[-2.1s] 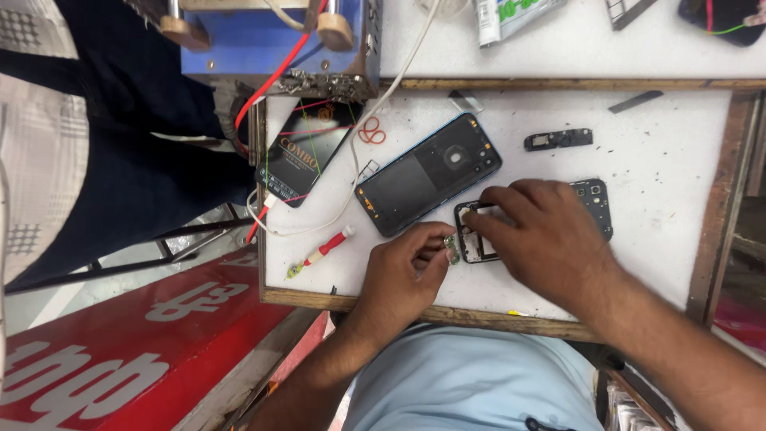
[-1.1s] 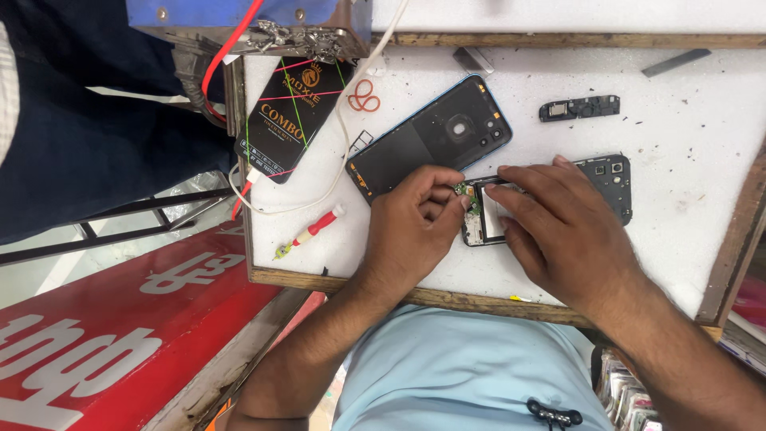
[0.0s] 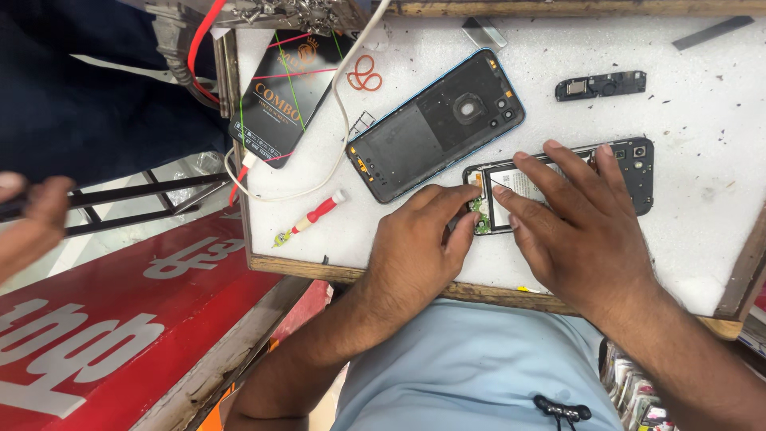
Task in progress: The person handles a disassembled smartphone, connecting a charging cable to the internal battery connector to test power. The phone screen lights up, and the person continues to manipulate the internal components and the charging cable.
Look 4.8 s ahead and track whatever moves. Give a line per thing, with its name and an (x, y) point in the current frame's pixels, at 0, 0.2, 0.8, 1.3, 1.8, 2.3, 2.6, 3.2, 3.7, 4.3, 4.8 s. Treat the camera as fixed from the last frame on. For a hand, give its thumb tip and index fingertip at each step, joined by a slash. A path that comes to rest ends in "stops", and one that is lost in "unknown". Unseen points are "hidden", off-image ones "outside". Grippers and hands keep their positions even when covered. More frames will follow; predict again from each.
opened black smartphone: (558, 187) (559, 187) (558, 188) (560, 187) (560, 185) (562, 183) (554, 190) (557, 208) (564, 227) (614, 218) (640, 235)
small green circuit board: (480, 215) (479, 213) (476, 212) (475, 209) (476, 206) (474, 204) (474, 210) (493, 233) (520, 255) (582, 242) hidden
left hand: (475, 217)/(475, 187) (472, 223)/(471, 186) (453, 240)/(475, 210) (455, 241)/(474, 213) (454, 240)/(473, 212) (455, 239)/(471, 212) (450, 245)/(474, 215) (489, 250)/(475, 189) (486, 274)/(478, 205) (208, 155)/(196, 135) (221, 145)/(219, 137)
right hand: (516, 225)/(502, 194) (512, 229)/(502, 193) (515, 232)/(501, 197) (514, 256)/(498, 231) (511, 248)/(496, 224) (518, 256)/(503, 227) (514, 248)/(497, 212) (509, 266)/(502, 219) (538, 260)/(516, 244) (581, 257)/(578, 222) (610, 245)/(638, 228)

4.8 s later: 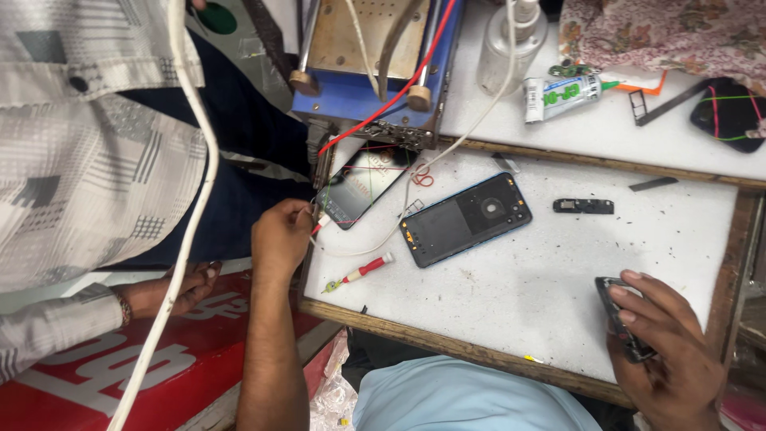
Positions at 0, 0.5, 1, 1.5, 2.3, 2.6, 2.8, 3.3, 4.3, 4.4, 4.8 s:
opened black smartphone: (626, 318) (643, 328) (648, 327) (642, 333) (614, 330) (615, 329) (611, 329) (606, 327) (562, 291) (557, 292) (588, 299)
small green circuit board: hidden hidden hidden hidden (617, 361) (605, 356) (600, 357) (589, 354) hidden hidden hidden
white charging cable: (408, 187) (442, 245) (491, 271) (514, 279) (518, 230) (523, 229) (525, 226) (527, 223) (531, 226) (538, 222) (567, 232)
left hand: (306, 208)/(305, 203) (421, 353)/(434, 336) (373, 358)/(391, 338) (297, 239)/(294, 227) (565, 341)/(579, 321) (558, 343)/(571, 321) (551, 343)/(567, 320) (538, 349)/(556, 321) (543, 300)/(548, 282) (535, 302)/(536, 283) (522, 302)/(515, 285)
right hand: (605, 326)/(623, 311) (625, 315)/(650, 314) (633, 318)/(650, 313) (633, 334)/(642, 323) (599, 336)/(609, 330) (591, 334)/(602, 326) (593, 339)/(596, 326) (596, 341)/(586, 324) (574, 310)/(551, 291) (564, 312)/(542, 295) (634, 271)/(615, 247)

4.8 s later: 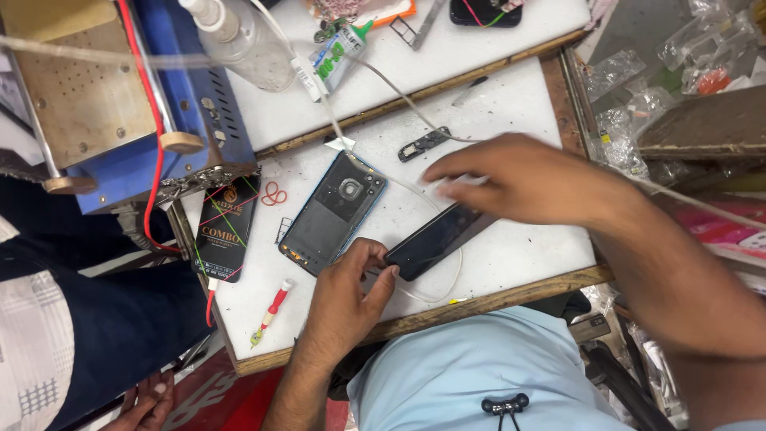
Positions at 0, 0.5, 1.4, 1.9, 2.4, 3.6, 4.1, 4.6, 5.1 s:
opened black smartphone: (438, 237) (435, 229) (410, 222) (410, 221) (405, 218) (410, 208) (442, 167) (428, 183) (407, 220)
white charging cable: (401, 184) (407, 179) (366, 167) (362, 167) (361, 160) (360, 151) (377, 346) (134, 313) (156, 284)
left hand: (394, 270)/(382, 258) (378, 271)/(370, 260) (376, 286)/(366, 278) (373, 286)/(366, 278) (371, 284)/(362, 278) (380, 282)/(373, 273) (267, 403)/(286, 364) (199, 387)/(189, 363) (411, 293)/(339, 220)
right hand: (449, 196)/(433, 180) (501, 188)/(474, 153) (452, 212)/(438, 157) (453, 219)/(440, 158) (440, 245)/(443, 141) (408, 271)/(404, 198) (429, 243)/(441, 154) (415, 250)/(425, 171) (400, 278)/(404, 207)

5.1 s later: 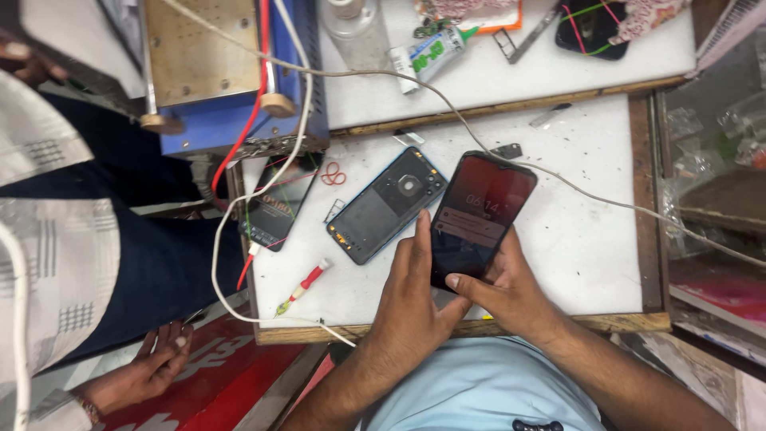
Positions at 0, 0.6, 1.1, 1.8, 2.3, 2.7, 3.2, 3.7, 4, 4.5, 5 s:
left hand: (463, 297)/(414, 209) (465, 300)/(426, 201) (464, 295)/(435, 198) (472, 292)/(422, 201) stops
right hand: (455, 279)/(473, 210) (503, 247)/(489, 227) (494, 247)/(485, 233) (507, 246)/(496, 235) stops

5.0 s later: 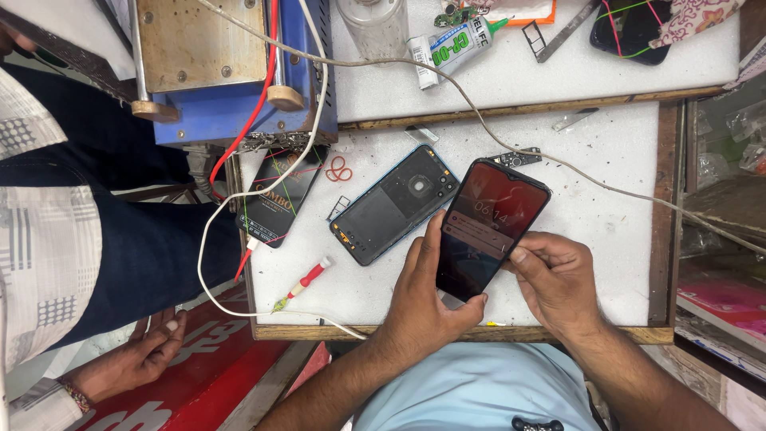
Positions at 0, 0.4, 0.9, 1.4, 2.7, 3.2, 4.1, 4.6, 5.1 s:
opened black smartphone: (490, 230) (492, 230) (500, 227) (502, 228) (507, 229) (495, 218) (488, 247) (482, 254) (483, 252)
left hand: (481, 301)/(436, 208) (481, 301)/(436, 207) (486, 292)/(440, 213) (480, 288)/(445, 221) (479, 285)/(450, 222) (477, 280)/(438, 213) (445, 301)/(460, 274) (413, 290)/(412, 272) (405, 317)/(403, 295)
right hand: (519, 254)/(509, 245) (518, 254)/(507, 244) (515, 247)/(517, 229) (508, 239)/(503, 209) (482, 241)/(494, 218) (470, 265)/(496, 204) (516, 307)/(502, 269) (449, 314)/(433, 285) (466, 305)/(450, 279)

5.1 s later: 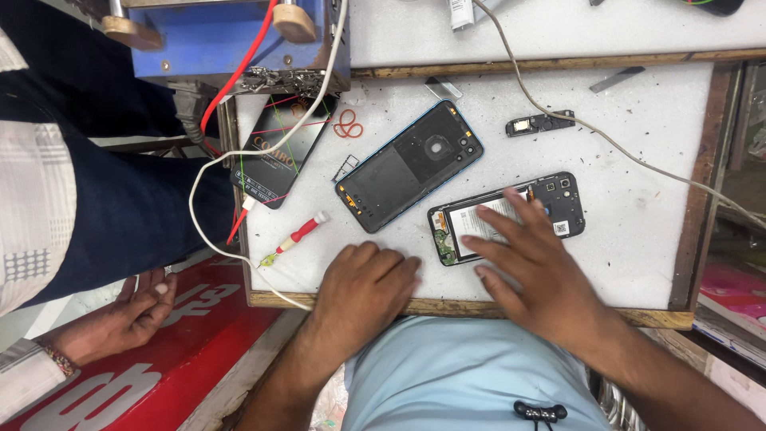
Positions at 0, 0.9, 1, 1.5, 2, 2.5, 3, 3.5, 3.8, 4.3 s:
left hand: (416, 284)/(416, 261) (441, 250)/(440, 227) (441, 250)/(440, 226) (442, 253)/(438, 223) (444, 256)/(439, 226) stops
right hand: (482, 275)/(468, 247) (457, 262)/(447, 242) (456, 259)/(444, 237) (496, 274)/(473, 253) (489, 285)/(464, 256) (484, 289)/(461, 258) stops

